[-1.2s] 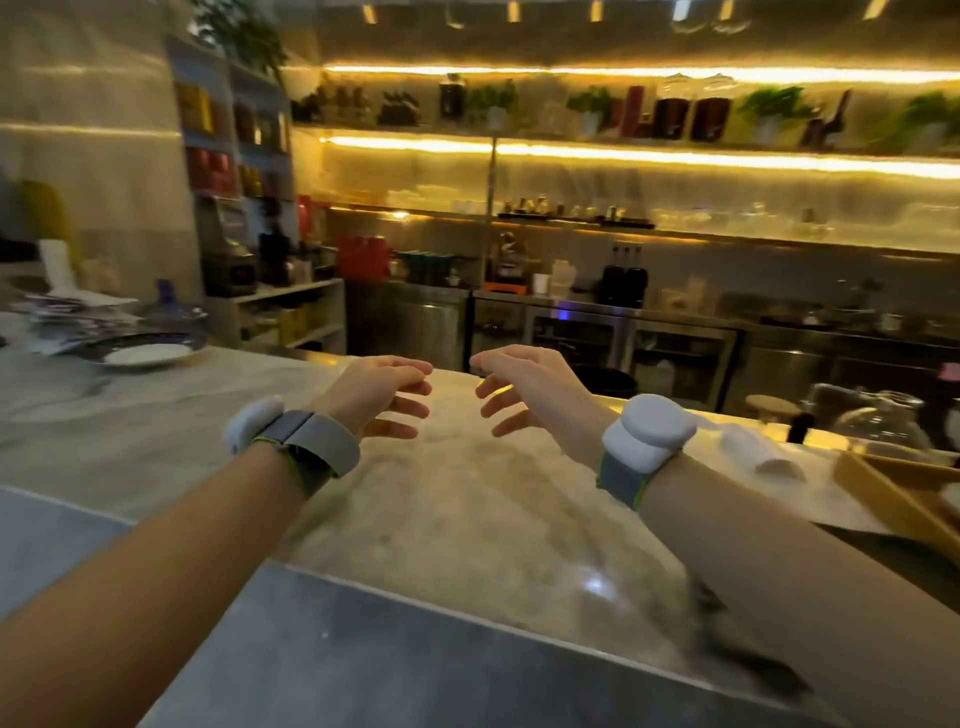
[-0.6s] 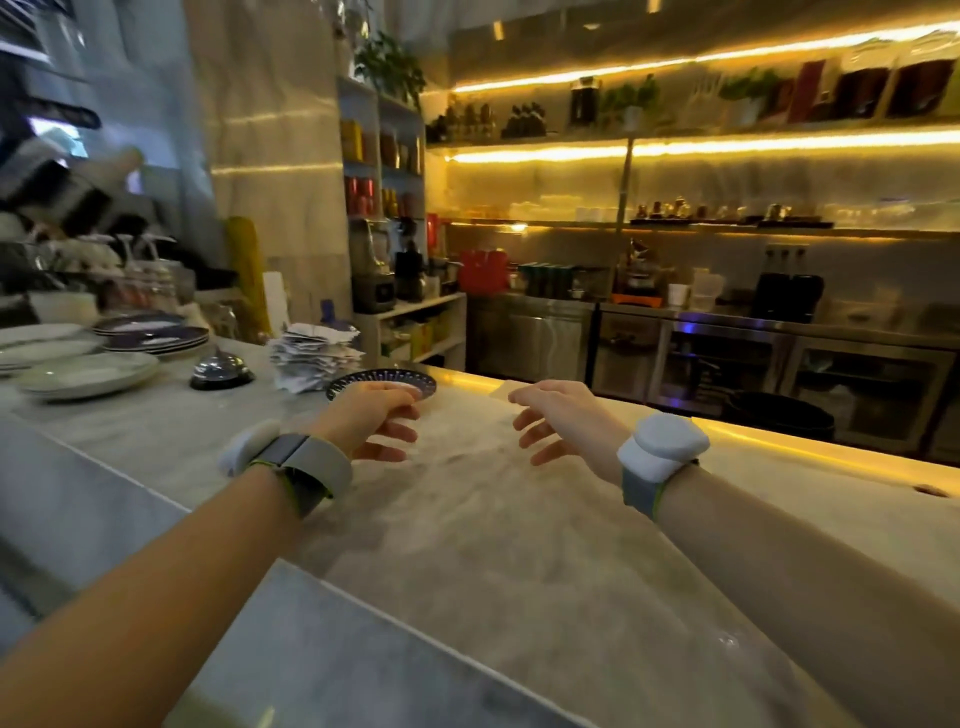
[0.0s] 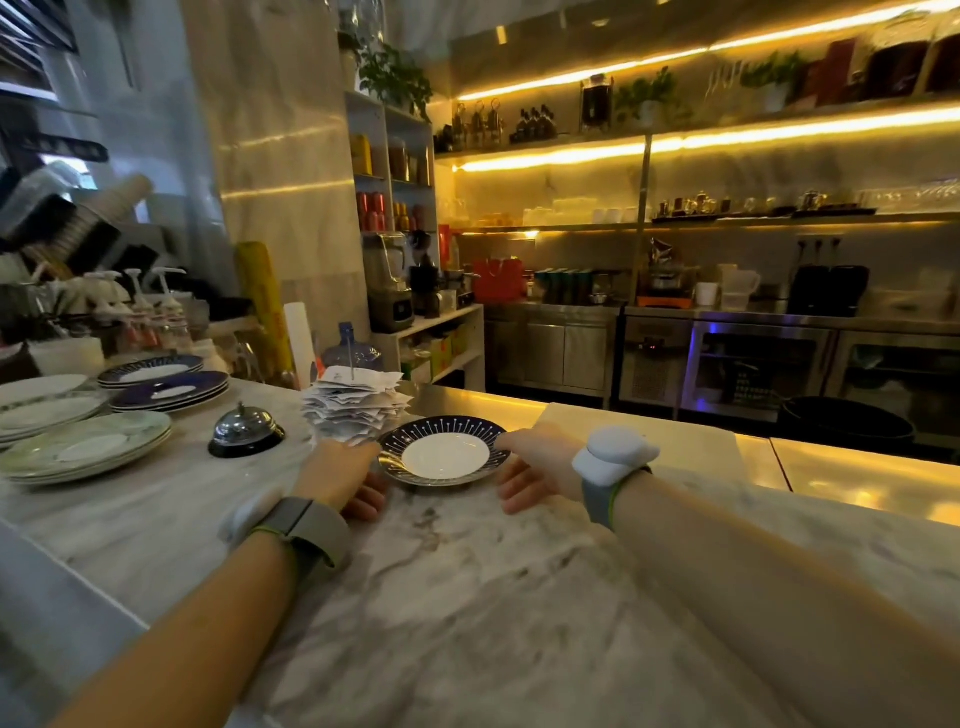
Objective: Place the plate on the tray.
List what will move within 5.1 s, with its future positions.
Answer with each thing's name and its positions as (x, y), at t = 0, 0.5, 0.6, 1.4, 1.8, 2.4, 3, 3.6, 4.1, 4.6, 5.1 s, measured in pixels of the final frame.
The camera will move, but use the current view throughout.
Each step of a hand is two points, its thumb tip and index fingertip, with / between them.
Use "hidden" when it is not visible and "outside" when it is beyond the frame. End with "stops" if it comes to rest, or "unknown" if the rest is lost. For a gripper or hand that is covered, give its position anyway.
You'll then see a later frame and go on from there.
white plate with navy patterned rim: (442, 452) (461, 451) (496, 445) outside hidden hidden hidden hidden hidden hidden hidden
left hand: (378, 446)/(381, 475) (411, 458)/(413, 475) (433, 452)/(440, 470) outside unknown
right hand: (495, 451)/(501, 471) (527, 465)/(522, 474) (555, 462)/(549, 472) outside unknown

